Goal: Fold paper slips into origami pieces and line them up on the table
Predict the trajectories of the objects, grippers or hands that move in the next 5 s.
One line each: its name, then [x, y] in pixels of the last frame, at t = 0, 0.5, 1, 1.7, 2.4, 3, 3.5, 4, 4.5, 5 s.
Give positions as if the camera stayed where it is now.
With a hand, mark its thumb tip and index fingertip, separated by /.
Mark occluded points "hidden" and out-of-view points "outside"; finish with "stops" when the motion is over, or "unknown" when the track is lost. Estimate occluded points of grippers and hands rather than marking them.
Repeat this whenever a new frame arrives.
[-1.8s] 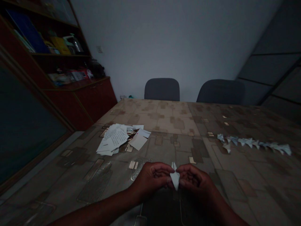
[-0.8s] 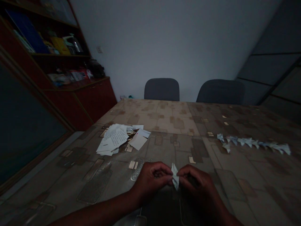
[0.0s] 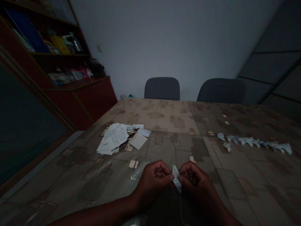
small white folded origami paper: [176, 179] [176, 179] [176, 179] [176, 179] [174, 176] [175, 178] [174, 176] [175, 174] [179, 172] [177, 179]
left hand: [177, 176]/[169, 177] [177, 178]/[175, 182] [176, 179]/[174, 185] [176, 179]/[171, 183] [176, 176]/[171, 179] [178, 177]/[173, 174] [176, 172]/[170, 173] [172, 174]/[174, 172] [176, 173]/[171, 174] [174, 180]/[174, 178]
right hand: [178, 175]/[182, 177] [178, 176]/[180, 175] [178, 176]/[179, 184] [178, 174]/[180, 183] [177, 175]/[179, 182] [177, 175]/[180, 183] [176, 176]/[177, 182] [178, 177]/[179, 183] [179, 175]/[179, 179] [182, 178]/[179, 183]

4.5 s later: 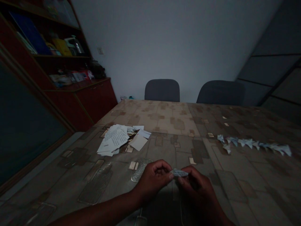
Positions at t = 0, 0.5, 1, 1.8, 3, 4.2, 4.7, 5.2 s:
small white folded origami paper: [179, 173] [178, 181] [176, 178] [175, 175] [174, 177] [176, 179] [177, 181] [177, 181]
left hand: [176, 175]/[171, 175] [174, 182]/[174, 180] [175, 182]/[174, 182] [176, 174]/[175, 180] [176, 174]/[174, 181] [178, 181]/[173, 187] [179, 185]/[175, 188] [178, 183]/[174, 186]
right hand: [179, 177]/[179, 181] [182, 180]/[179, 185] [181, 182]/[178, 186] [176, 179]/[180, 183] [176, 182]/[179, 188] [178, 179]/[180, 185] stops

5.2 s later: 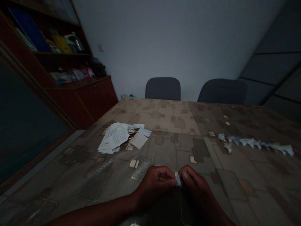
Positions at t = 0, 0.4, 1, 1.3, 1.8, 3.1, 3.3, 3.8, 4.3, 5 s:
left hand: [178, 181]/[174, 184] [178, 180]/[173, 183] [179, 181]/[173, 180] [176, 179]/[172, 178] [174, 182]/[170, 173] [177, 178]/[174, 180] [176, 178]/[174, 180] [176, 178]/[174, 181] stops
right hand: [181, 174]/[182, 185] [178, 179]/[181, 186] [178, 175]/[179, 182] [175, 178]/[179, 177] [176, 179]/[179, 174] [176, 177]/[178, 182] [176, 178]/[177, 181] [178, 177]/[177, 181] [179, 179]/[178, 185] [177, 181]/[180, 191]

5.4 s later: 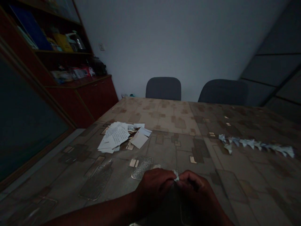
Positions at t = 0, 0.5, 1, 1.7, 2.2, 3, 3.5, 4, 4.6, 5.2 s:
small white folded origami paper: [176, 176] [176, 176] [175, 174] [176, 176] [177, 177] [179, 184] [179, 184] [177, 184] stops
left hand: [174, 180]/[177, 181] [171, 181]/[175, 178] [169, 180]/[172, 178] [172, 180]/[173, 176] [172, 181]/[174, 180] [178, 185]/[175, 175] [176, 185]/[172, 176] [176, 184]/[175, 178] [175, 183]/[175, 183] [177, 182]/[175, 183]
right hand: [176, 183]/[178, 187] [178, 181]/[180, 188] [178, 179]/[178, 186] [180, 178]/[181, 186] [178, 180]/[177, 182] [176, 187]/[176, 191] [177, 188]/[176, 190] [178, 186]/[175, 191] [176, 186]/[175, 193] [176, 186]/[174, 194]

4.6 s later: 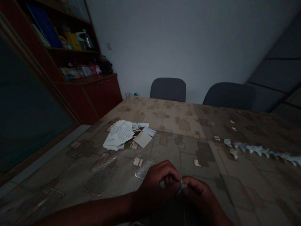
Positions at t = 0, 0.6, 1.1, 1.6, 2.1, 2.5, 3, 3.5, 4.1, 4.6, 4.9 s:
small white folded origami paper: [182, 186] [181, 188] [181, 189] [181, 189] [181, 187] [180, 188] [180, 188] [181, 180] [181, 177] stops
left hand: [180, 185]/[180, 185] [182, 184]/[180, 185] [184, 187]/[183, 185] [184, 186]/[181, 185] [181, 183]/[181, 182] [180, 184]/[181, 184] [181, 184]/[180, 184] [179, 190]/[177, 183] [180, 185]/[179, 178] [179, 182]/[181, 175] [179, 179]/[179, 178]
right hand: [181, 188]/[179, 195] [180, 188]/[178, 195] [179, 189]/[179, 197] [180, 188]/[180, 196] [180, 185]/[180, 194] [179, 188]/[179, 196] [179, 187]/[180, 197] [182, 182]/[182, 186] [183, 180]/[184, 186] stops

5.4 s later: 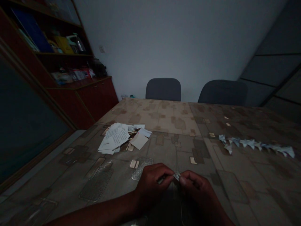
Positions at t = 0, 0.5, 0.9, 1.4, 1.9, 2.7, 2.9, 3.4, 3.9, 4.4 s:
right hand: [179, 177]/[180, 188] [178, 180]/[180, 186] [179, 179]/[181, 186] [180, 180]/[182, 180] [181, 179]/[180, 178] [179, 180]/[176, 179] [179, 180]/[176, 180] [179, 180]/[175, 180] [179, 181]/[176, 182] [180, 181]/[177, 178]

